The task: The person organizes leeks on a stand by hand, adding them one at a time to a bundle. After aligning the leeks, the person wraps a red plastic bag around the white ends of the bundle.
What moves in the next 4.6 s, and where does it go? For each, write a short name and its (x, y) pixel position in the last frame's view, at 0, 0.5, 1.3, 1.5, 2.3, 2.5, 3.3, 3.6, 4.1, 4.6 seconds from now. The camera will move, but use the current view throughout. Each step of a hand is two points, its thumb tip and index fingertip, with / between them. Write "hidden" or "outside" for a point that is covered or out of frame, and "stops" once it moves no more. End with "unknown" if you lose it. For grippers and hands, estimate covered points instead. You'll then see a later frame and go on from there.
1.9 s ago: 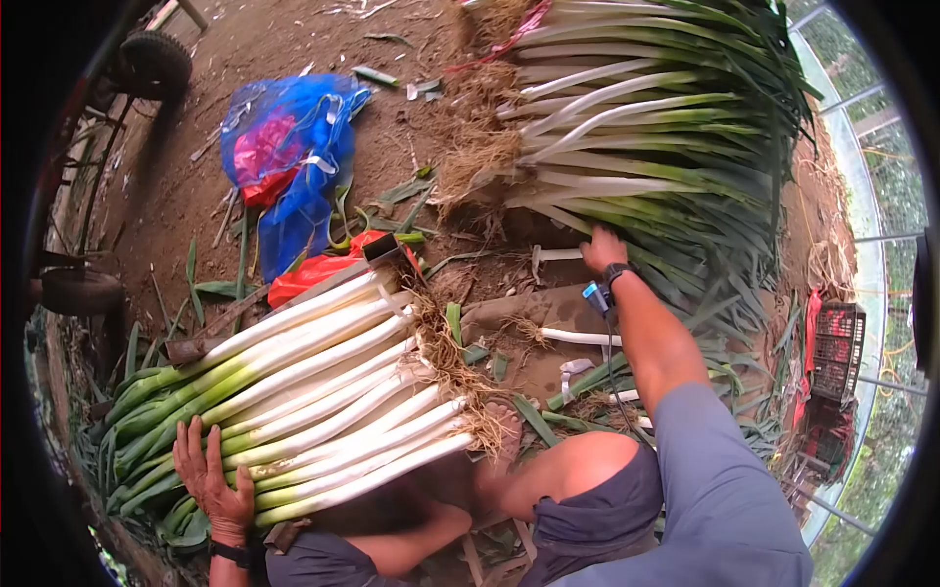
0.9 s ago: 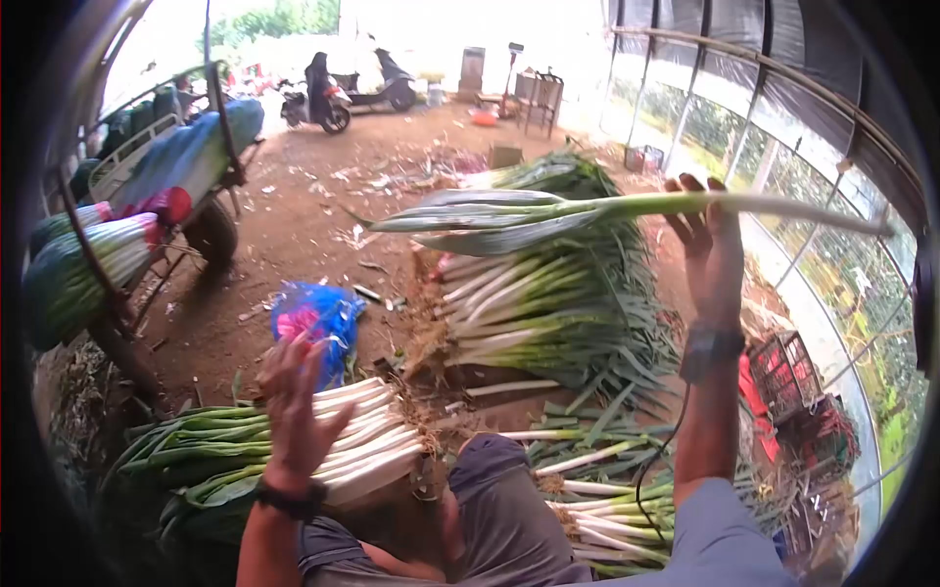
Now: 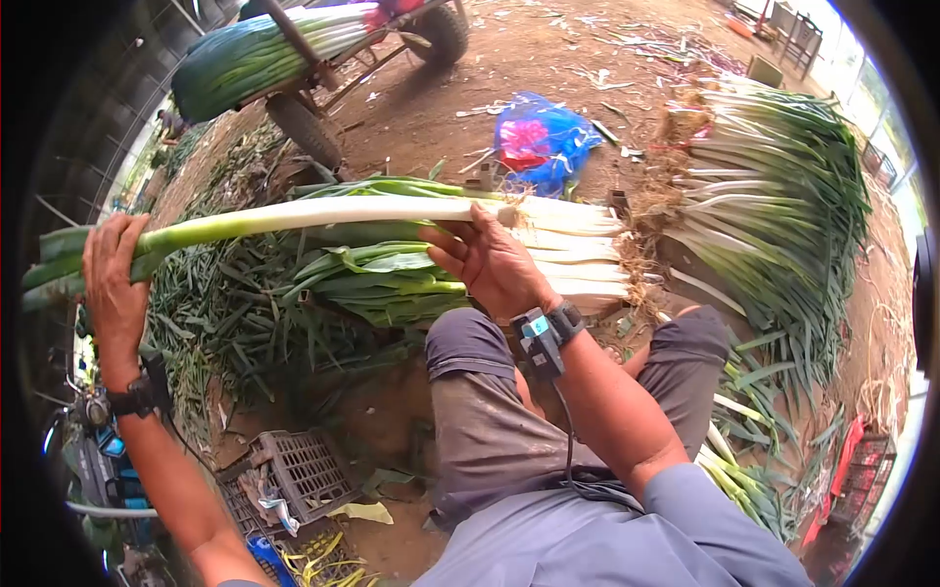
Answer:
long leek with white stalk and green leaves: (272, 219) (449, 262) (439, 280) (441, 275) (438, 281) (441, 280) (425, 287) (421, 293) (438, 290) (464, 273)
left hand: (137, 256)/(139, 215) (388, 274)/(404, 245) (435, 293)/(441, 260) (442, 274)/(445, 247) (442, 295)/(444, 262) (430, 290)/(441, 264) (401, 300)/(389, 275) (315, 305)/(314, 284) (366, 235)/(362, 207) (417, 266)/(439, 238)
right hand: (485, 202)/(452, 205) (595, 274)/(584, 278) (559, 286)/(561, 274) (560, 285)/(560, 272) (565, 292)/(562, 276) (563, 288)/(564, 273) (557, 265)/(575, 285) (560, 265)/(571, 280) stops

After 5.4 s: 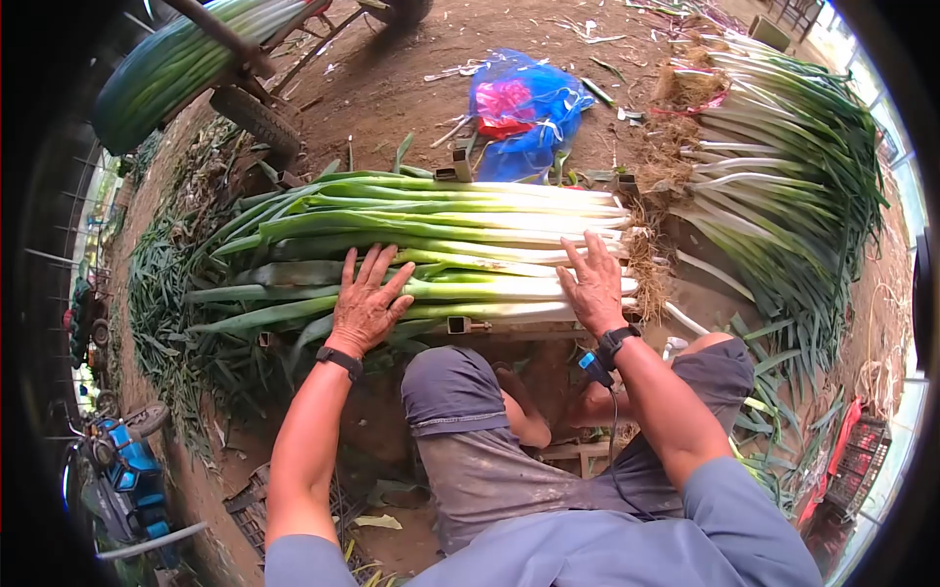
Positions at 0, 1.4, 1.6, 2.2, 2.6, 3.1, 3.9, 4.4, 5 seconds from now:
thick leek with curved white stalk: (768, 181) (768, 181) (768, 181) (768, 181) (768, 181) (768, 181) (786, 179) (805, 180) (420, 150)
left hand: (408, 297)/(410, 265) (440, 300)/(445, 269) (439, 299)/(446, 267) (429, 302)/(437, 271) (433, 301)/(424, 277) (420, 302)/(427, 274) (426, 301)/(432, 271) (433, 303)/(439, 270) (437, 297)/(442, 266)
right hand: (561, 270)/(564, 248) (564, 280)/(567, 253) (578, 265)/(583, 240) (736, 354)/(727, 349) (725, 268)/(717, 266) (730, 199)/(723, 197) (740, 190)/(732, 186) (818, 178)/(806, 172) (516, 300)/(504, 254)

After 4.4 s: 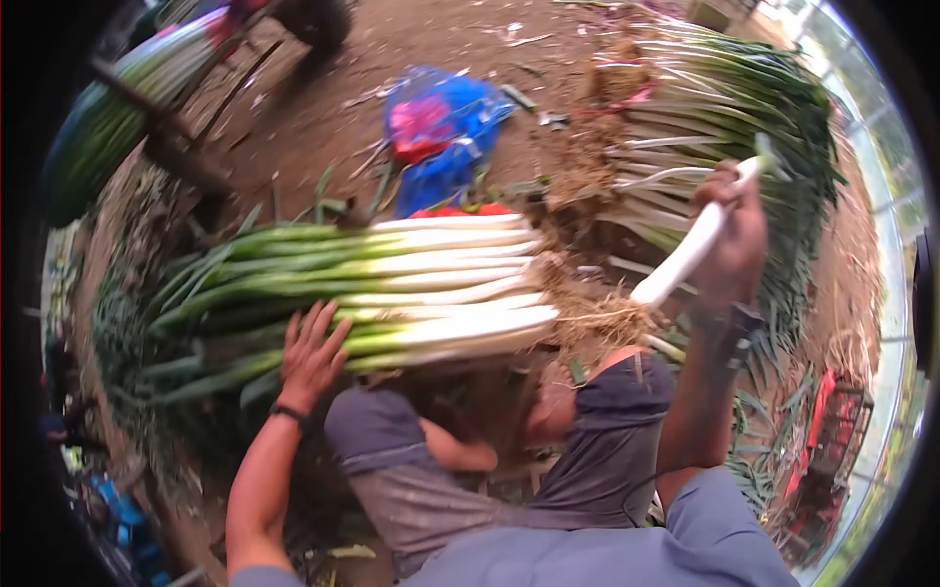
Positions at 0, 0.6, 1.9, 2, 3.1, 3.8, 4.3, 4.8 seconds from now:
thick leek with curved white stalk: (742, 179) (286, 223) (331, 313) (329, 310) (361, 306) stops
leek with bushy roots: hidden hidden hidden hidden hidden (705, 453) (701, 452) (718, 413)
left hand: (344, 354)/(346, 321) (348, 348)/(348, 317) (333, 347)/(339, 326) (288, 333)/(304, 338) (337, 350)/(327, 313) (324, 345)/(314, 305) unknown
right hand: (758, 177)/(741, 172) (390, 370)/(374, 323) (428, 319)/(426, 306) (429, 322)/(427, 309) (443, 309)/(445, 278) (666, 439)/(663, 436) (671, 416)/(660, 423) (716, 400)/(710, 397)

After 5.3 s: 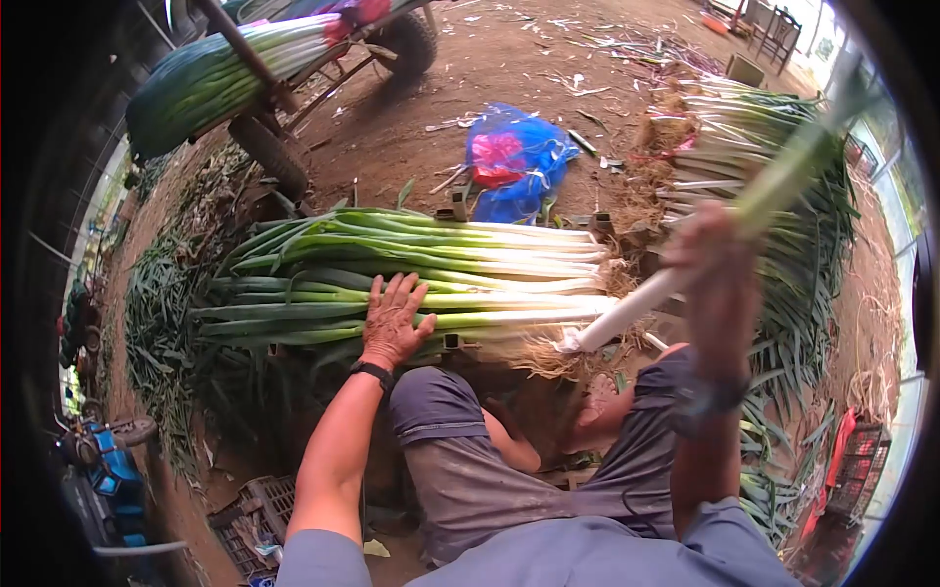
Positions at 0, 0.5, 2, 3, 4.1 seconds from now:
leek with bushy roots: (727, 235) (434, 285) (440, 294) stops
leek with white stalk and green leaves: hidden hidden hidden (758, 474) (762, 429)
left hand: (431, 318)/(423, 284) (433, 326)/(416, 284) (449, 321)/(440, 274) stops
right hand: (725, 234)/(718, 206) (502, 305)/(495, 278) (543, 300)/(544, 283) (759, 401)/(753, 394) (776, 426)/(768, 416)

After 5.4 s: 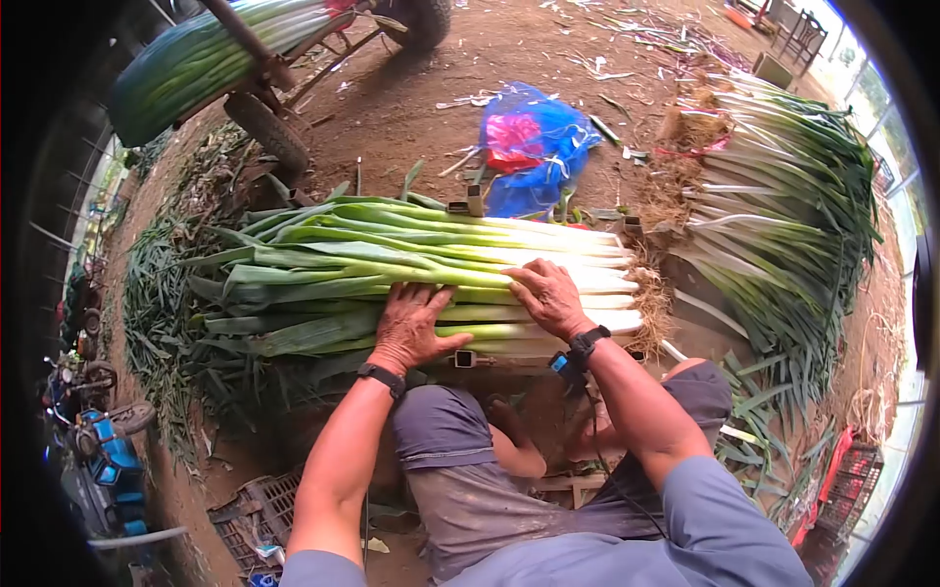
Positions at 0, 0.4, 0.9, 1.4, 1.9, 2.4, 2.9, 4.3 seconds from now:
leek with white stalk and green leaves: (433, 273) (416, 269) (381, 278) (381, 278) (381, 278) (381, 278) (381, 278) hidden
left hand: (467, 338)/(453, 282) (467, 338)/(453, 294) (466, 324)/(447, 267) (469, 325)/(447, 271) (465, 319)/(445, 265) (465, 318)/(446, 265) (465, 318)/(447, 266) (433, 300)/(440, 261)
right hand: (511, 290)/(506, 272) (514, 285)/(512, 271) (564, 285)/(566, 263) (576, 293)/(583, 268) (588, 279)/(592, 258) (735, 355)/(734, 340) (697, 397)/(697, 388) (683, 505)/(681, 500)

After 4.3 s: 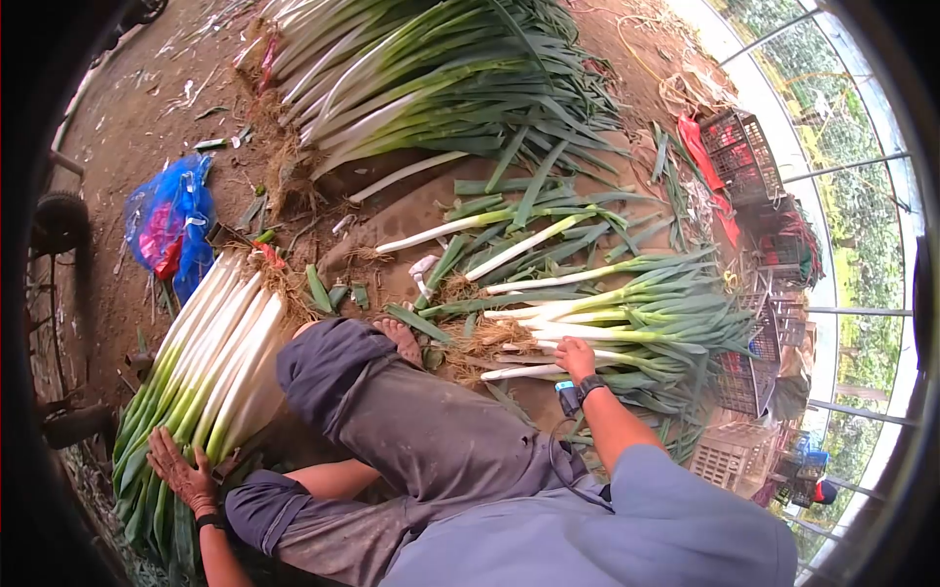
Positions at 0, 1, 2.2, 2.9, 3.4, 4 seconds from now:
slender leek with long green leaves: (605, 355) (572, 274) (129, 397) (193, 396) (178, 406) (198, 392)
left hand: (189, 446)/(159, 426) (203, 447)/(163, 426) (200, 443)/(160, 426) (202, 446)/(165, 427) (169, 441)/(151, 432) (196, 449)/(155, 424)
right hand: (563, 338)/(559, 335) (544, 272)/(543, 278) (137, 399)/(118, 394) (195, 371)/(180, 366) (202, 363)/(189, 363) (221, 350)/(209, 323)

